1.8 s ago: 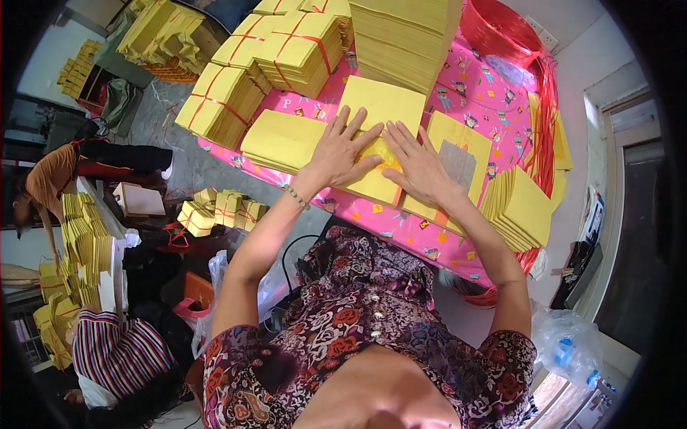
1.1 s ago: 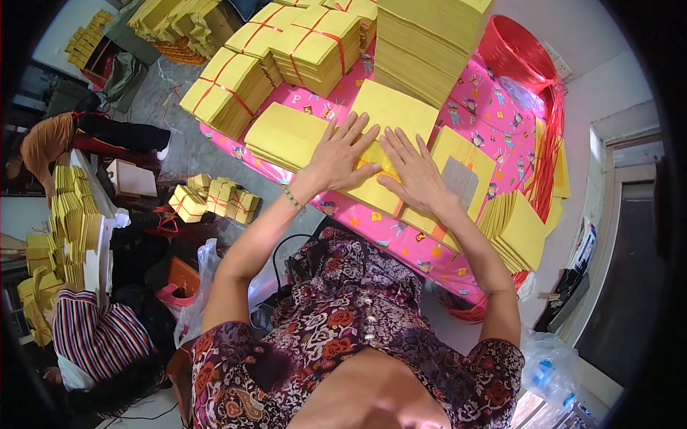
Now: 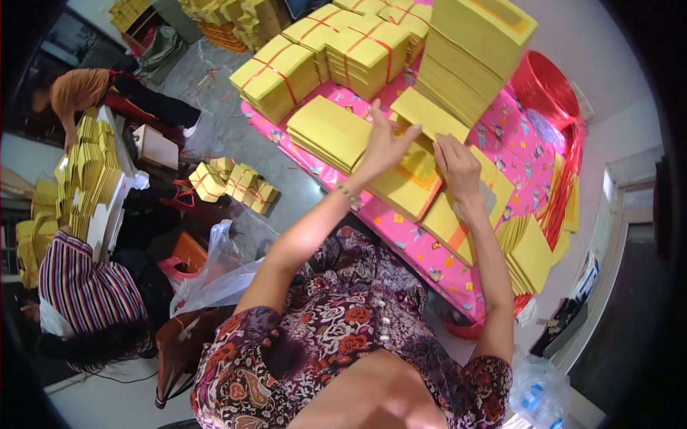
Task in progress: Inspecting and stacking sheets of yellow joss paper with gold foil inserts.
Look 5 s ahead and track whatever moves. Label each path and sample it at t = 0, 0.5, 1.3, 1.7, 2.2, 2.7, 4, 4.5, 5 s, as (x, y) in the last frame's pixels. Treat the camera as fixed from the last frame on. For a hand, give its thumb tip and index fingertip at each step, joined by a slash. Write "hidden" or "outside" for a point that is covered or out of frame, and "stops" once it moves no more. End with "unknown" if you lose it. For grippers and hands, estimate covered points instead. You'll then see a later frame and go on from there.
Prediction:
folded yellow joss paper sheets: (428, 118) (386, 111) (332, 127) (331, 132) (330, 136) (332, 130) stops
yellow joss paper sheets with gold foil: (411, 174) (411, 174) (411, 174) (411, 174) (411, 174) (411, 174) (417, 156) (418, 152) (422, 144)
left hand: (413, 128)/(378, 100) (381, 116)/(338, 85) (305, 133)/(280, 119) (310, 137)/(290, 123) (312, 142)/(295, 129) (302, 133)/(285, 119) (396, 208)/(401, 195) (399, 204)/(402, 194) (412, 190)/(419, 176)
right hand: (433, 148)/(437, 140) (414, 102)/(417, 90) (354, 111)/(356, 104) (351, 116)/(356, 107) (349, 124)/(353, 112) (391, 136)/(393, 125) (419, 207)/(422, 210) (420, 204)/(422, 206) (427, 186)/(435, 179)

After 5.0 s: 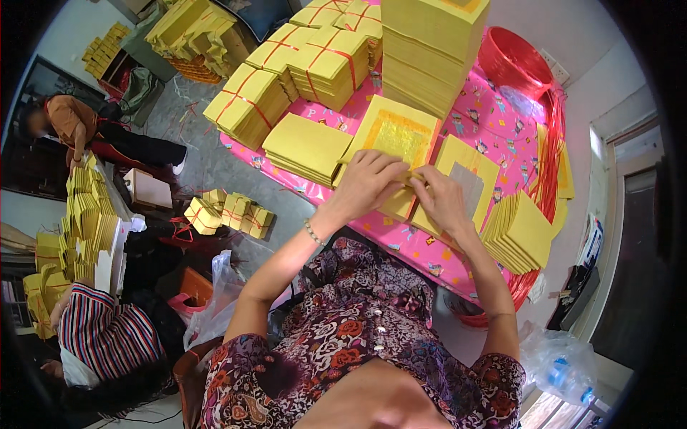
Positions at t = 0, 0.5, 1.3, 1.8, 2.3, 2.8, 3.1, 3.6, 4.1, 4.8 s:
yellow joss paper sheets with gold foil: (395, 143) (399, 127) (396, 126) (389, 124) (388, 121) (389, 122) (387, 122) (387, 121) (397, 127) (401, 127)
left hand: (396, 190)/(400, 175) (415, 171)/(420, 138) (414, 165)/(417, 136) (408, 159)/(405, 139) (407, 158)/(404, 137) (407, 158)/(405, 139) (406, 157)/(405, 138) (404, 155)/(405, 139) (403, 154)/(407, 132) (405, 157)/(408, 134)
right hand: (410, 183)/(418, 175) (428, 124)/(435, 120) (401, 109)/(403, 107) (400, 115)/(402, 108) (398, 114)/(399, 107) (400, 116)/(400, 106) (398, 113)/(398, 105) (398, 113)/(397, 106) (415, 175)/(418, 153) (399, 195)/(412, 157)

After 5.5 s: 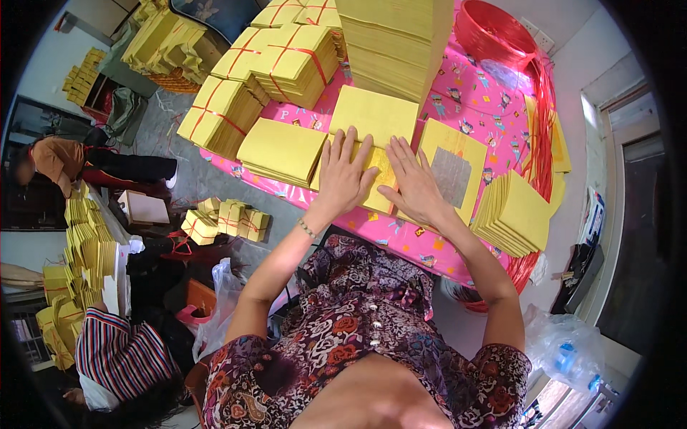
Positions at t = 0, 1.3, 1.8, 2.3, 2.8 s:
yellow joss paper sheets with gold foil: (375, 117) (376, 116) (376, 115) (372, 117) (298, 127)
left hand: (374, 169)/(368, 136) (367, 164)/(363, 133) (368, 154)/(362, 127) (368, 130)/(321, 112) (285, 138)/(247, 122)

